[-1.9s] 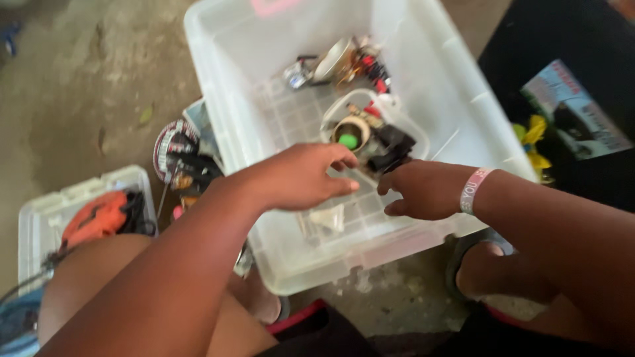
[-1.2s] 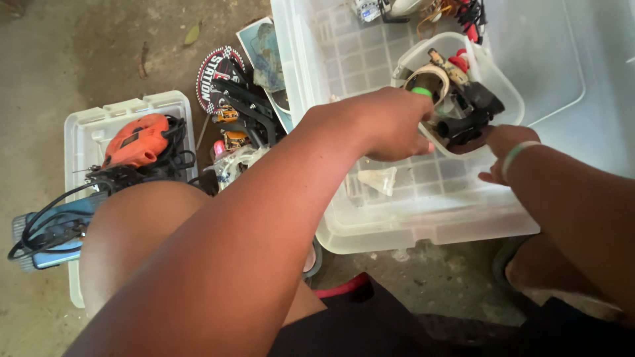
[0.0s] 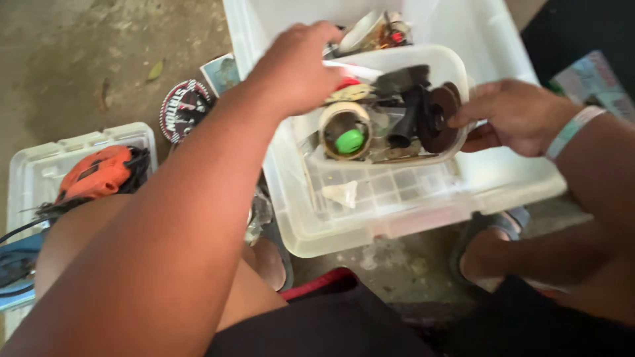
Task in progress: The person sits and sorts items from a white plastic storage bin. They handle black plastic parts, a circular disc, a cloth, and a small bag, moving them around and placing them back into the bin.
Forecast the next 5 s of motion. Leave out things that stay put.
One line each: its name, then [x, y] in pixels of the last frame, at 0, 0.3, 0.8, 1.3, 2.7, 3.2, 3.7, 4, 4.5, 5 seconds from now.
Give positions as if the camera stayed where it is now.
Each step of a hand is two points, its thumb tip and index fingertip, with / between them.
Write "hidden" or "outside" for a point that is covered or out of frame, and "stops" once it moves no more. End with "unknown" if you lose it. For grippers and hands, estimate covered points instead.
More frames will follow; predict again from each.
small clear plastic tub: [382, 107] [400, 141] [389, 167] [389, 179] [392, 178] stops
roll of masking tape: [345, 131] [354, 176] [354, 196] [351, 214] [354, 214] [349, 217] [352, 218] [353, 219] [356, 223] [350, 213]
worn paintbrush: [375, 87] [381, 122] [377, 155] [381, 167] [457, 111] [393, 152] [439, 119] [455, 118] [385, 182] [370, 179]
white tube: [352, 69] [357, 99] [357, 130] [365, 136] hidden [396, 150] [450, 88] [475, 85] [399, 236] [438, 229]
red spool of white tape: [346, 83] [347, 107] [345, 129] [338, 141] [339, 138] [341, 144] [352, 139] stops
thin metal rod: hidden hidden hidden hidden hidden [372, 168] [377, 141] [391, 135] hidden hidden
black plastic part: [407, 119] [429, 159] [423, 185] [421, 200] [422, 188] [428, 212] [429, 193] [431, 191] [426, 219] [421, 218]
left hand: [344, 80]/[335, 44] [332, 103]/[331, 88] [325, 117]/[312, 134] [328, 127]/[322, 147] [352, 174]/[349, 137] [334, 185]/[352, 137] [338, 190]/[352, 134] [340, 190]/[353, 131] [346, 198]/[355, 133] [343, 145]/[347, 130]
right hand: [455, 121]/[451, 121] [491, 152]/[479, 155] [475, 177]/[470, 180] [453, 177]/[467, 105] [469, 95]/[437, 102] [398, 170]/[408, 155] [417, 124]/[423, 132] [428, 112]/[431, 115] [396, 195]/[395, 155] [381, 166]/[375, 131]

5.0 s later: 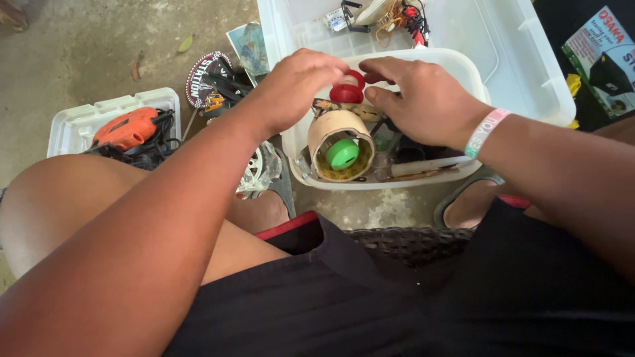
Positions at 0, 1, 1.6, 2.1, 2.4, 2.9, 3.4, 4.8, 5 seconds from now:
small clear plastic tub: [387, 119] [386, 127] [394, 121] [399, 115] [384, 93] [353, 51] [357, 57] stops
roll of masking tape: [340, 146] [348, 158] [343, 144] [374, 119] [435, 34] [436, 9] [446, 3] [333, 85] [333, 86]
worn paintbrush: [359, 111] [351, 123] [348, 106] [345, 91] [367, 84] [346, 38] [352, 42] [349, 44] [353, 47]
white tube: [427, 167] [424, 168] [413, 165] [404, 162] [423, 137] [393, 93] [399, 99] [395, 105] [383, 107]
red spool of white tape: [347, 87] [343, 105] [348, 86] [360, 78] [354, 52] [322, 4] [330, 7] [337, 11] [353, 19]
black plastic part: [409, 153] hidden hidden hidden [410, 108] [384, 67] [386, 75] [385, 79] [382, 80]
left hand: [335, 78]/[342, 68] [321, 122]/[311, 138] [322, 102]/[312, 99] [317, 93]/[318, 106] [302, 72]/[302, 89] [262, 32]/[267, 34] [267, 27]/[259, 32] [270, 26]/[259, 36] [271, 27]/[269, 48]
right hand: [371, 96]/[367, 64] [362, 123]/[359, 88] [359, 166]/[332, 102] [390, 100]/[384, 81] [467, 14]/outside outside outside [394, 68]/[405, 70] [389, 116]/[398, 93]

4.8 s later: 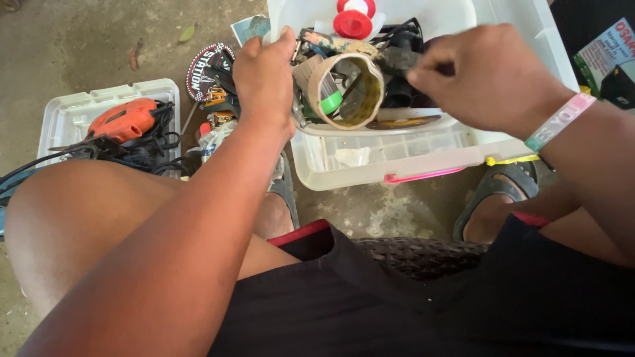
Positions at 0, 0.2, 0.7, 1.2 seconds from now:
worn paintbrush: [367, 52] [369, 54] [365, 52] [382, 44]
white tube: [407, 113] [397, 116] [432, 69] hidden
red spool of white tape: [354, 17] [371, 26] [368, 26] [371, 13]
black plastic part: [399, 87] [396, 88] [395, 87] [408, 77]
left hand: [287, 30]/[274, 38] [288, 31]/[284, 51] [284, 32]/[287, 45] [283, 29]/[283, 37]
right hand: [412, 77]/[422, 80] [404, 125]/[412, 102] [466, 82]/[472, 73] [506, 28]/[505, 27]

